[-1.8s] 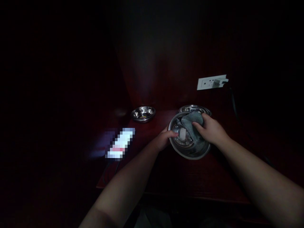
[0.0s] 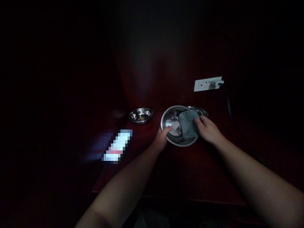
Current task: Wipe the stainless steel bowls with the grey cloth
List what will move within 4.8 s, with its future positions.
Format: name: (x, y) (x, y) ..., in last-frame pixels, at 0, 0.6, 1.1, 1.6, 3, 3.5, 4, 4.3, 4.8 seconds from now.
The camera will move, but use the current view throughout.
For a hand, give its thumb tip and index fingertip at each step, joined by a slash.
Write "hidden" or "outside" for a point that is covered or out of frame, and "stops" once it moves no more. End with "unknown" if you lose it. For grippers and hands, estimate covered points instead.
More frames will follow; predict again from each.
large stainless steel bowl: (180, 126) (182, 127) (182, 126) (185, 130) (186, 129) (183, 126) (183, 128) (183, 129) (185, 132)
left hand: (172, 126)/(172, 121) (175, 131)/(173, 122) (175, 130)/(173, 120) (173, 129)/(175, 123) (171, 127)/(176, 123) (173, 128)/(176, 124) (173, 130)/(176, 125) (172, 128)/(177, 126) (173, 130)/(181, 131)
right hand: (195, 119)/(196, 124) (195, 120)/(195, 123) (190, 124)/(191, 121) (190, 128)/(192, 121) (190, 127)/(191, 122) (188, 127)/(188, 122) (188, 127)/(189, 121) (188, 128)/(189, 122) (191, 125)/(192, 121)

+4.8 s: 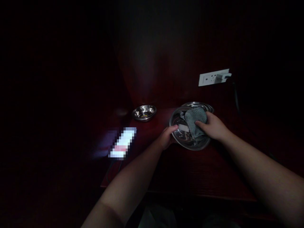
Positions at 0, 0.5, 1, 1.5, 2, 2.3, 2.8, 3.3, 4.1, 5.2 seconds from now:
left hand: (178, 126)/(186, 127) (180, 128)/(185, 125) (176, 125)/(187, 128) (174, 124)/(186, 124) (178, 124)/(179, 119) (177, 123)/(178, 118) (179, 125)/(179, 117) (179, 125)/(179, 118) (182, 127)/(179, 119) (186, 130)/(178, 113)

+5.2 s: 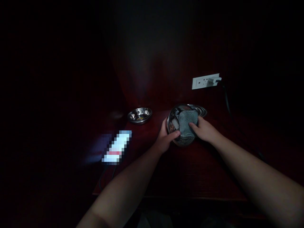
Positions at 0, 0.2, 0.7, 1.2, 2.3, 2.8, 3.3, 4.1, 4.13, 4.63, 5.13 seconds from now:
large stainless steel bowl: (182, 125) (182, 125) (183, 128) (180, 126) (182, 129) (180, 126) (188, 136) (185, 130) (185, 130) (188, 134) (184, 130)
grey cloth: (188, 124) (189, 123) (190, 123) (189, 123) (190, 125) (188, 125) (190, 130) (191, 127) (191, 127) (190, 129) (191, 125)
left hand: (180, 133)/(172, 116) (177, 132)/(173, 119) (174, 132)/(174, 123) (169, 124)/(169, 120) (173, 131)/(172, 124) (176, 129)/(169, 118) (174, 134)/(178, 130) (176, 131)/(173, 120) (176, 131)/(173, 121) (175, 131)/(178, 128) (178, 130)/(172, 119)
right hand: (190, 123)/(191, 119) (190, 123)/(191, 119) (191, 122)/(191, 119) (191, 122)/(191, 119) (189, 127)/(191, 118) (189, 125)/(188, 120) (190, 130)/(189, 125) (190, 126)/(190, 124) (190, 127)/(189, 124) (190, 128)/(189, 125) (191, 124)/(190, 122)

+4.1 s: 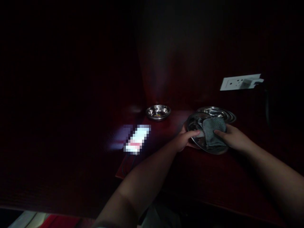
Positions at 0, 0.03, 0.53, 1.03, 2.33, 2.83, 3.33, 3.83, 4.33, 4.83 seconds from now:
large stainless steel bowl: (207, 133) (207, 133) (210, 138) (207, 133) (204, 131) (204, 132) (203, 131) (202, 131) (206, 132) (207, 132)
left hand: (200, 132)/(195, 121) (200, 132)/(195, 122) (198, 132)/(200, 130) (203, 132)/(195, 120) (194, 126)/(192, 121) (194, 127)/(191, 121) (194, 127)/(191, 120) (192, 126)/(190, 121) (191, 124)/(195, 121) (192, 125)/(201, 130)

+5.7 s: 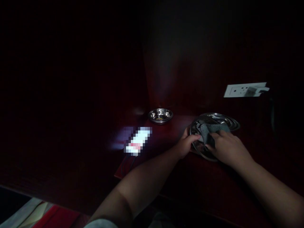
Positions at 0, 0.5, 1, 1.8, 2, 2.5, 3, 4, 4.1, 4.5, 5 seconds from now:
large stainless steel bowl: (208, 139) (220, 149) (215, 144) (215, 143) (218, 146) (212, 139) (204, 132) (206, 131) (206, 130) (205, 130) (209, 134)
grey cloth: (211, 133) (208, 139) (206, 141) (204, 143) (204, 138) (223, 130) (252, 121) (233, 125) stops
left hand: (199, 137)/(196, 127) (206, 142)/(206, 133) (203, 136)/(204, 133) (202, 134)/(203, 128) (204, 135)/(208, 128) (202, 137)/(203, 130) (191, 132)/(191, 124) (192, 130)/(192, 123) (199, 134)/(193, 123) (195, 138)/(195, 128) (200, 140)/(196, 124)
right hand: (206, 143)/(209, 138) (204, 142)/(204, 132) unknown

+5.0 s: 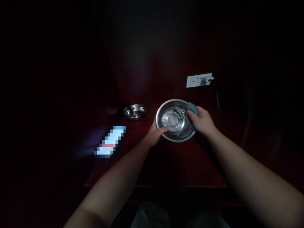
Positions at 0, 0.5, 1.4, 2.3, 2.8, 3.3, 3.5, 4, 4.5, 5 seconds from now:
large stainless steel bowl: (176, 120) (172, 118) (174, 120) (177, 120) (175, 119) (177, 122) (175, 119) (172, 118) (176, 126) (175, 127)
right hand: (188, 111)/(188, 112) (184, 114)/(184, 114) (186, 113)/(186, 113) (186, 112)/(186, 112) (189, 110)/(189, 113) (188, 111)/(192, 113) (189, 110)/(192, 113) (195, 109)/(191, 108) (185, 114)/(187, 119) (186, 111)/(185, 113)

